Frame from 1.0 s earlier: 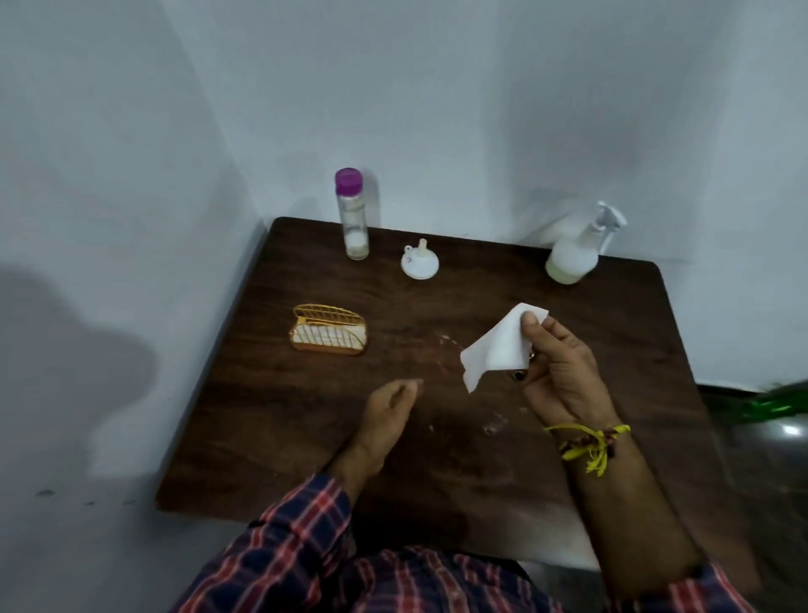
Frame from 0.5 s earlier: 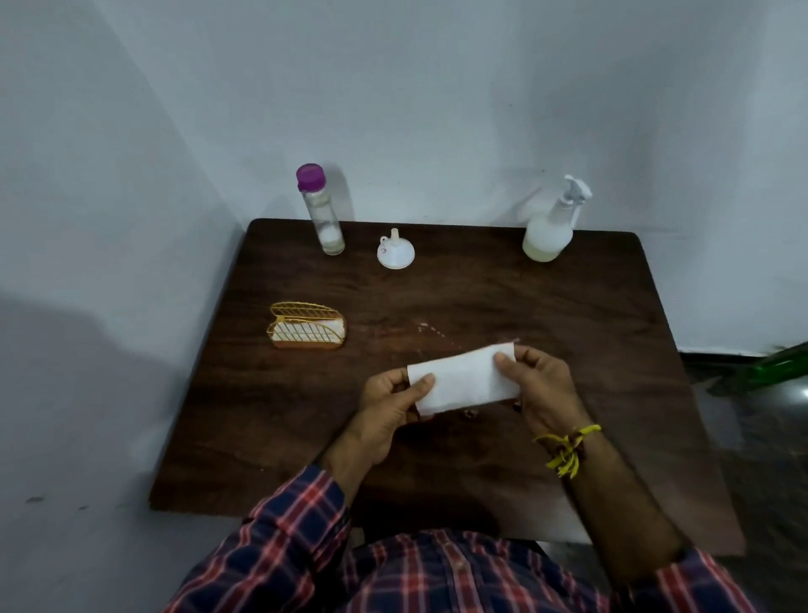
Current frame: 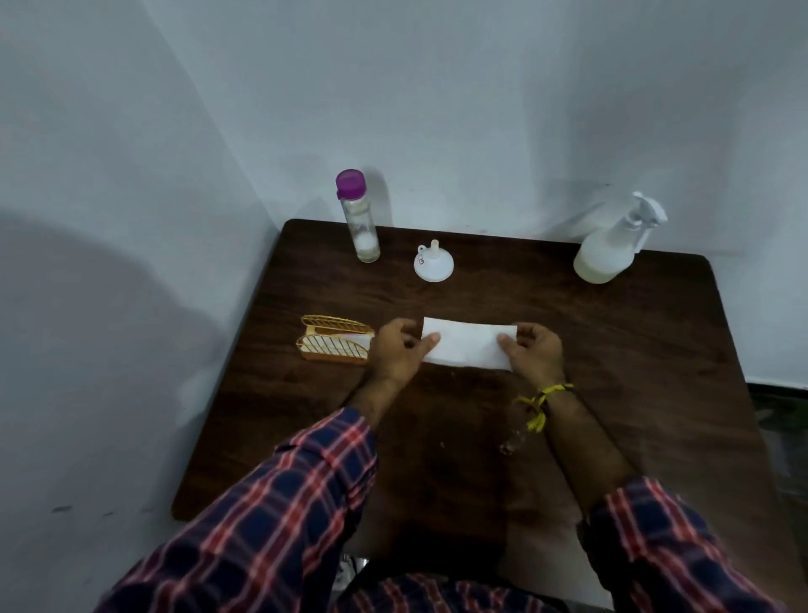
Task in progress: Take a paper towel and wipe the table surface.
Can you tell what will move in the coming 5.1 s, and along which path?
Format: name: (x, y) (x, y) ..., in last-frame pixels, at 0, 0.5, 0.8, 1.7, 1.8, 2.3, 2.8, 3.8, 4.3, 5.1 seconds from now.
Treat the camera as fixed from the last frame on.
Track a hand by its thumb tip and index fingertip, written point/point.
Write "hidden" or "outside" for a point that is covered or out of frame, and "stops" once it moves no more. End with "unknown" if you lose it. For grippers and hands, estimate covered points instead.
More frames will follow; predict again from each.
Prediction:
white folded paper towel: (468, 344) (450, 343) (466, 353) (447, 420) (459, 401) (449, 457) (457, 453) (494, 378) (511, 408) (542, 460)
left hand: (438, 331)/(418, 322) (405, 410)/(393, 375) (393, 407)/(392, 373) (374, 439)/(373, 403) (375, 443)/(375, 408) (400, 461)/(398, 424) (415, 451)/(411, 416) (460, 420)/(441, 399) unknown
right hand: (500, 335)/(512, 330) (430, 365)/(448, 343) (441, 381)/(464, 366) (421, 455)/(440, 427) (432, 427)/(454, 397) (419, 490)/(442, 455) (429, 488)/(448, 454) (475, 402)/(483, 370) unknown

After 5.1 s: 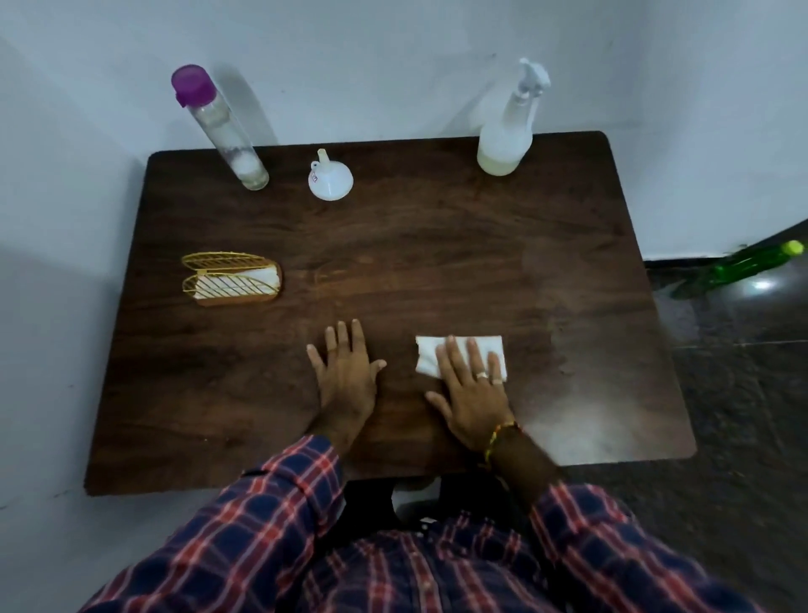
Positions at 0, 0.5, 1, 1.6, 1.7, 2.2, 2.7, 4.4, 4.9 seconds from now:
white folded paper towel: (461, 356) (418, 419) (387, 388) (458, 316) (449, 339) (479, 385) (480, 388) (682, 328) (621, 288)
left hand: (382, 356)/(353, 320) (373, 395)/(365, 363) (319, 389)/(309, 356) (314, 376)/(302, 347) (323, 372)/(313, 342) (385, 368)/(379, 334) (416, 381)/(411, 341) (675, 310)/(657, 309) (672, 306)/(648, 306)
right hand: (433, 397)/(446, 360) (382, 465)/(398, 414) (355, 426)/(371, 383) (427, 336)/(453, 309) (410, 361)/(438, 336) (482, 390)/(503, 373) (509, 397)/(516, 399) (694, 323)/(695, 321) (627, 291)/(633, 289)

